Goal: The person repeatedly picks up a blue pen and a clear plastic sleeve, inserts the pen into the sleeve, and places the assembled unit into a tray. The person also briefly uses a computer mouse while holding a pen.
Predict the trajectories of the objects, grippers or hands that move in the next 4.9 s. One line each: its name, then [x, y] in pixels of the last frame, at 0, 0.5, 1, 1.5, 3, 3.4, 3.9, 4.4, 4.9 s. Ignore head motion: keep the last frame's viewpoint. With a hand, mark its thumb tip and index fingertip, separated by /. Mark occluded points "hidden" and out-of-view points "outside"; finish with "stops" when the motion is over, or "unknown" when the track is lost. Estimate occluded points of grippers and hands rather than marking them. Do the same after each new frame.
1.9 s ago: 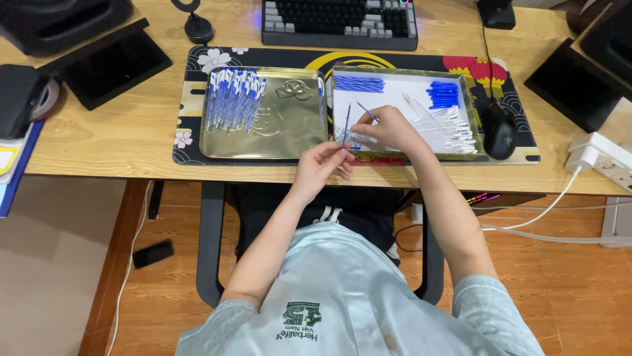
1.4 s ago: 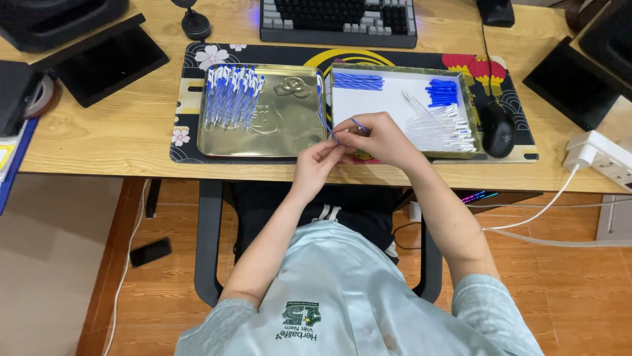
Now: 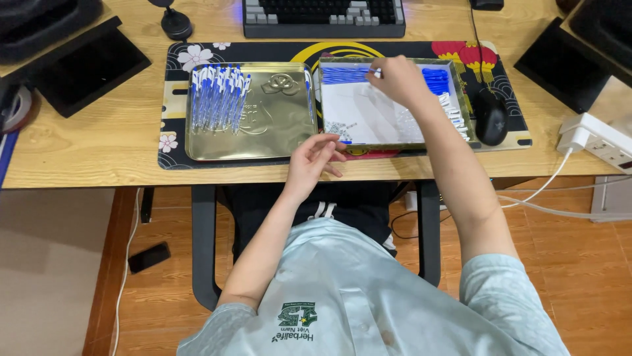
blue ink refill: [376, 72] [453, 38] [430, 117] [423, 140] [393, 157] [381, 162] [374, 168] [369, 173] [369, 171]
clear pen barrel with white clip: hidden hidden hidden hidden [339, 138] [332, 150] [338, 148] stops
blue pen push button: hidden hidden hidden hidden [342, 125] [324, 123] [318, 129] stops
left hand: [333, 146]/[339, 139] [325, 140]/[332, 133] [257, 116]/[251, 112] [250, 116]/[246, 112] [338, 152]/[333, 141] [331, 144]/[333, 131] [338, 147]/[336, 136] stops
right hand: [368, 75]/[371, 74] [443, 44]/[426, 51] [427, 105]/[406, 111] [419, 129]/[397, 137] [378, 146]/[358, 143] [362, 154]/[352, 146] [355, 158]/[347, 150] [350, 158]/[343, 152] [349, 158]/[343, 151]

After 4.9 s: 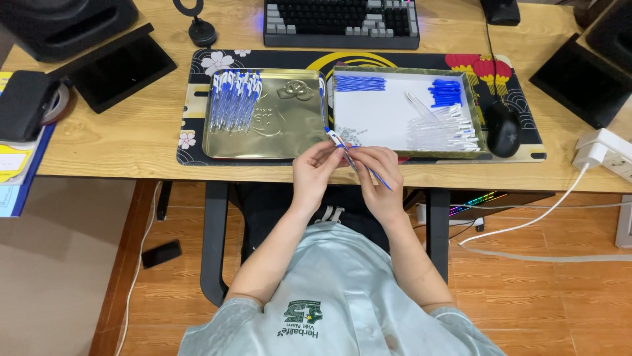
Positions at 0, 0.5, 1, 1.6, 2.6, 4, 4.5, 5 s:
blue ink refill: [374, 173] [383, 168] [371, 176] [380, 170] [398, 156] [418, 110] [399, 128] [379, 147]
clear pen barrel with white clip: [345, 151] [349, 155] [344, 152] [348, 152] [352, 166] [340, 150] [318, 144] [316, 149]
blue pen push button: [328, 130] [335, 131] [326, 130] [343, 142] [375, 155] [404, 109] [453, 84] hidden
left hand: [343, 151]/[342, 142] [348, 153]/[345, 143] [346, 152]/[344, 140] [352, 160]/[348, 148] [363, 166]/[357, 159] [347, 153]/[352, 147] [311, 139]/[325, 155] [310, 132]/[319, 142]
right hand: [356, 160]/[350, 153] [364, 156]/[355, 151] [352, 162]/[348, 154] [356, 157]/[354, 151] [372, 158]/[371, 152] [410, 114]/[409, 109] [454, 90]/[453, 88] [390, 123]/[390, 120]

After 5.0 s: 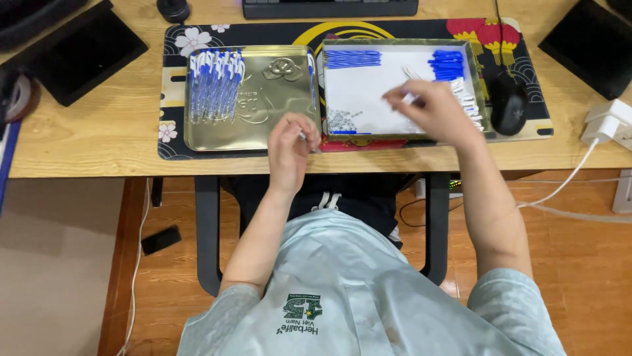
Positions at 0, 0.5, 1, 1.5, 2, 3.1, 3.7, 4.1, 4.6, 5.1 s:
blue ink refill: [376, 134] [354, 157] [382, 110] [454, 24] [454, 83] [459, 105] [396, 102] [370, 104] [493, 39] [457, 73]
clear pen barrel with white clip: [306, 139] [314, 147] [358, 100] [400, 22] [429, 98] [426, 121] hidden hidden hidden hidden
blue ink refill: hidden [322, 151] [346, 120] [348, 117] [353, 122] [351, 120] [354, 127] [340, 101] [365, 57] hidden
small metal spring: hidden hidden hidden [352, 101] [358, 110] [355, 107] [363, 114] hidden hidden hidden
left hand: [298, 122]/[308, 132] [286, 128]/[304, 126] [333, 138]/[336, 127] [341, 143]/[344, 134] [344, 144]/[347, 135] [343, 143]/[346, 134] [342, 144]/[346, 136] [330, 134]/[332, 127] [336, 59]/[338, 61] [406, 75]/[405, 61]
right hand: [387, 107]/[386, 103] [335, 166]/[329, 156] [347, 120]/[342, 112] [386, 34]/[392, 30] [439, 103]/[442, 100] [452, 130]/[453, 122] [365, 115]/[360, 108] [364, 124]/[366, 126] [485, 49]/[463, 60] [451, 70]/[441, 71]

